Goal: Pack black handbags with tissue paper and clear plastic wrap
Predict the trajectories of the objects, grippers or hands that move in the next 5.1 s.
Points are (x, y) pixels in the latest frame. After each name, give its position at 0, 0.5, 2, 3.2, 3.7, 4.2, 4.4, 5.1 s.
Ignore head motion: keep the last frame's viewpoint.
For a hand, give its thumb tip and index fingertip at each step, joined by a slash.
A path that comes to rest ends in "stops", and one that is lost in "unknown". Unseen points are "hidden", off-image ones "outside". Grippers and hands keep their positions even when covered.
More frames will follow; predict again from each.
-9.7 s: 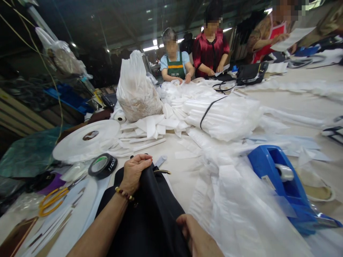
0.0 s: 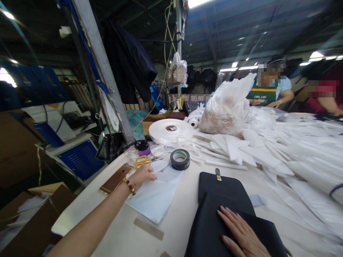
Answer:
black handbag with gold clasp: (228, 223) (228, 223) (228, 223) (228, 223) (228, 223) (228, 223) (228, 223) (228, 200)
white tissue paper sheet: (156, 194) (159, 194) (225, 232) (246, 220) (246, 236) (239, 230) (237, 229) (233, 223)
left hand: (159, 176)/(150, 178) (158, 186)/(155, 187) outside (192, 190)/(200, 202) (247, 236)/(246, 213) (250, 236)/(244, 213) (234, 218)/(229, 209) (231, 220)/(216, 207)
right hand: (224, 238)/(217, 214) (223, 238)/(217, 213) (281, 215)/(250, 216) outside unknown

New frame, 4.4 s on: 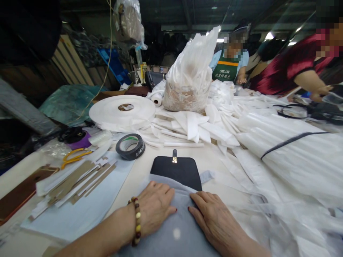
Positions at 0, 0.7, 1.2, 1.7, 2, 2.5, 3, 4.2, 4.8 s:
black handbag with gold clasp: (176, 196) (172, 194) (167, 194) (158, 185) stops
white tissue paper sheet: (176, 225) (172, 221) (169, 219) (175, 215) (174, 208) (173, 211) (169, 222) (161, 228) (162, 226)
narrow white foam strip: (183, 145) (183, 145) (183, 145) (183, 145) (178, 145) (147, 186) hidden (151, 192) (153, 192)
left hand: (176, 209)/(175, 197) (171, 215)/(161, 200) (161, 214)/(152, 200) (177, 231)/(168, 203) (173, 222)/(167, 203) (175, 234)/(171, 200) (175, 232)/(161, 201) (166, 252)/(174, 244) (164, 256)/(169, 248)
right hand: (191, 206)/(188, 205) (185, 221)/(188, 199) (179, 212)/(187, 203) (180, 186)/(186, 186) (189, 147)/(184, 145) (175, 192)/(172, 197) (170, 189)/(173, 198) (188, 222)/(171, 219) (187, 224)/(174, 226)

